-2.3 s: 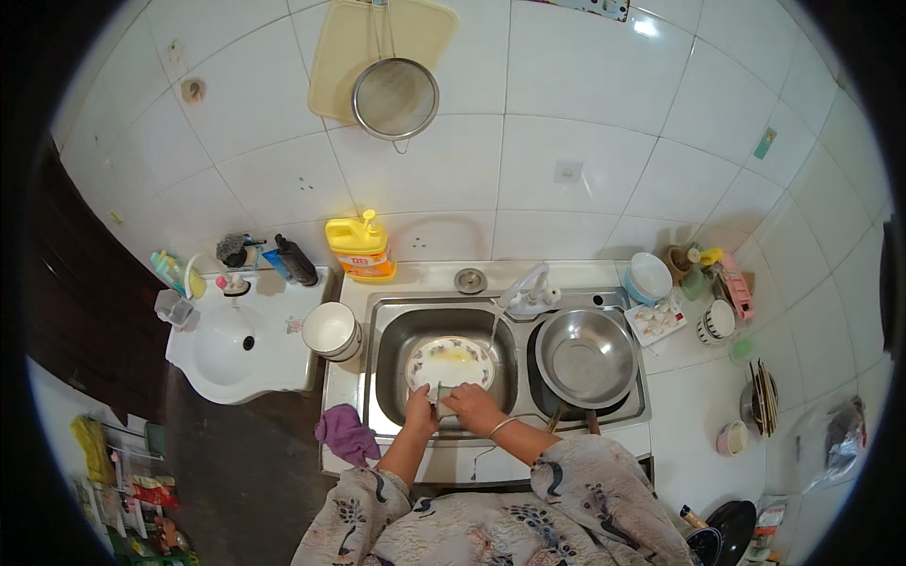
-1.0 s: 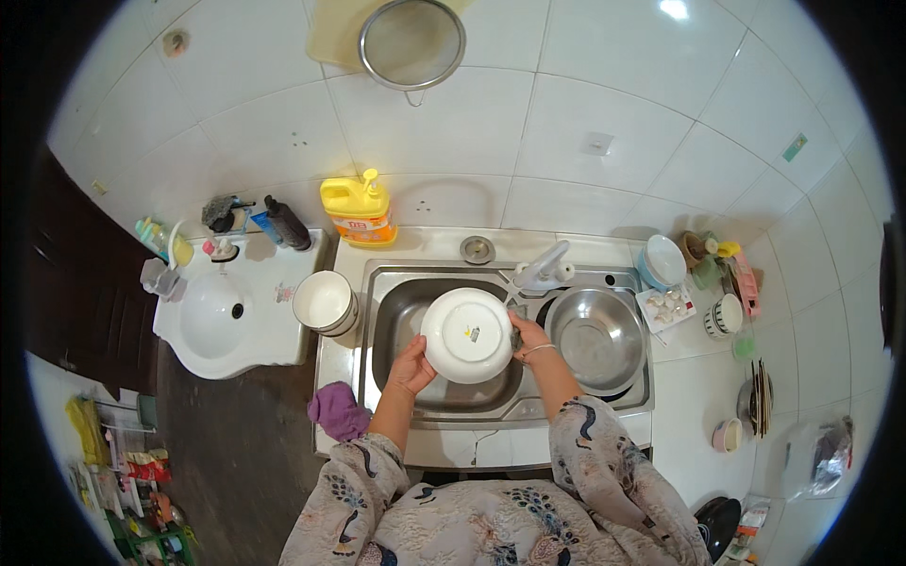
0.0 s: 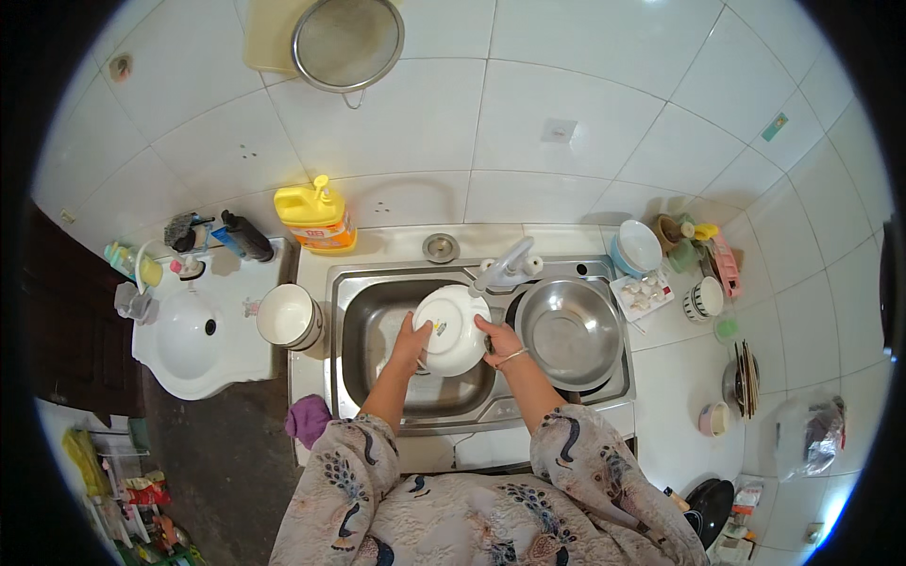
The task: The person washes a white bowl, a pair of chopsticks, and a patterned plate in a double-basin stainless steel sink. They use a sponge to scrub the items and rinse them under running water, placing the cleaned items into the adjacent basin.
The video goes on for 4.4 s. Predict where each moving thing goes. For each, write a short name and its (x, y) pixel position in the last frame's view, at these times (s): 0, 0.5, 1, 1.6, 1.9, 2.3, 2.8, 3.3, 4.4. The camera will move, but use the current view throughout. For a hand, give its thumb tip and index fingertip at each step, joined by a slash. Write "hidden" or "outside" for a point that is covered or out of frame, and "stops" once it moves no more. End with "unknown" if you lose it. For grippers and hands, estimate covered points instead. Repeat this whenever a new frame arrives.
white floral plate: (452, 330) (473, 321) (458, 327) (431, 320) (424, 313) (446, 324) (435, 335) (427, 327) (451, 336)
grey-green sponge pad: (487, 341) hidden hidden hidden hidden (485, 306) (451, 349) (429, 350) (420, 326)
left hand: (425, 321)/(415, 313) (478, 316)/(469, 296) (410, 324)/(425, 320) (386, 331)/(392, 324) (381, 326)/(388, 318) (407, 325)/(414, 322) (404, 338)/(419, 340) (406, 334)/(420, 333) (419, 348)/(416, 315)
right hand: (477, 316)/(483, 315) (486, 323)/(485, 317) (496, 298)/(485, 301) (473, 298)/(461, 300) (460, 290)/(458, 288) (469, 310)/(462, 298) (461, 367)/(451, 362) (445, 366)/(434, 358) (434, 327)/(427, 315)

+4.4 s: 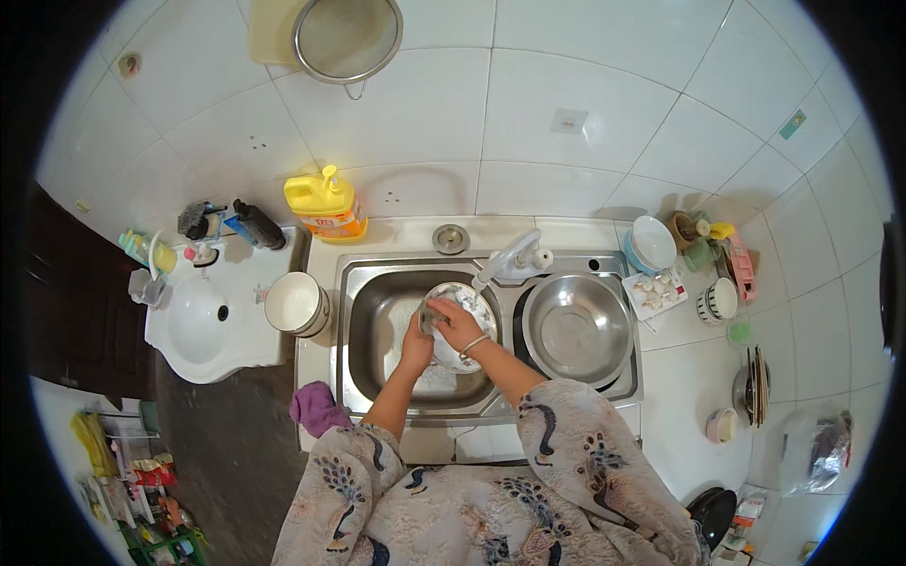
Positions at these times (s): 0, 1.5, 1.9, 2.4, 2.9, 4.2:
white floral plate: (462, 327) (459, 332) (450, 322) (493, 323) (476, 298) (452, 299)
grey-green sponge pad: (430, 316) (475, 306) (476, 298) (517, 298) (515, 303) (487, 306)
left hand: (428, 337)/(427, 304) (427, 344)/(429, 324) (416, 328)/(417, 304) (473, 317)/(475, 322) (461, 320)/(461, 316) (427, 313)/(428, 304)
right hand: (445, 317)/(438, 304) (482, 311)/(488, 292) (475, 304)/(476, 296) (519, 313)/(523, 303) (515, 309)/(518, 298) (490, 303)/(487, 299)

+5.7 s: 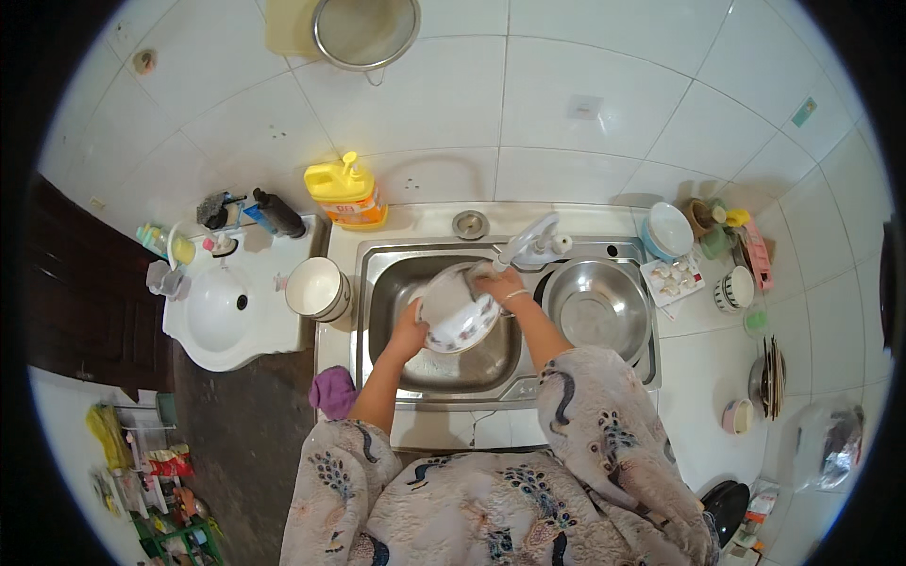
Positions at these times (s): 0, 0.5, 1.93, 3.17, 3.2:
white floral plate: (459, 307) (468, 301) (476, 319) (501, 308) (499, 308)
grey-green sponge pad: (477, 276) (471, 292) (486, 283) (537, 285) (535, 283)
left hand: (429, 324)/(434, 298) (450, 331)/(446, 307) (442, 327)/(451, 303) (470, 290)/(475, 285) (469, 291)/(472, 286)
right hand: (475, 285)/(479, 279) (477, 299)/(478, 285) (487, 290)/(484, 280) (530, 288)/(530, 281) (527, 288)/(527, 281)

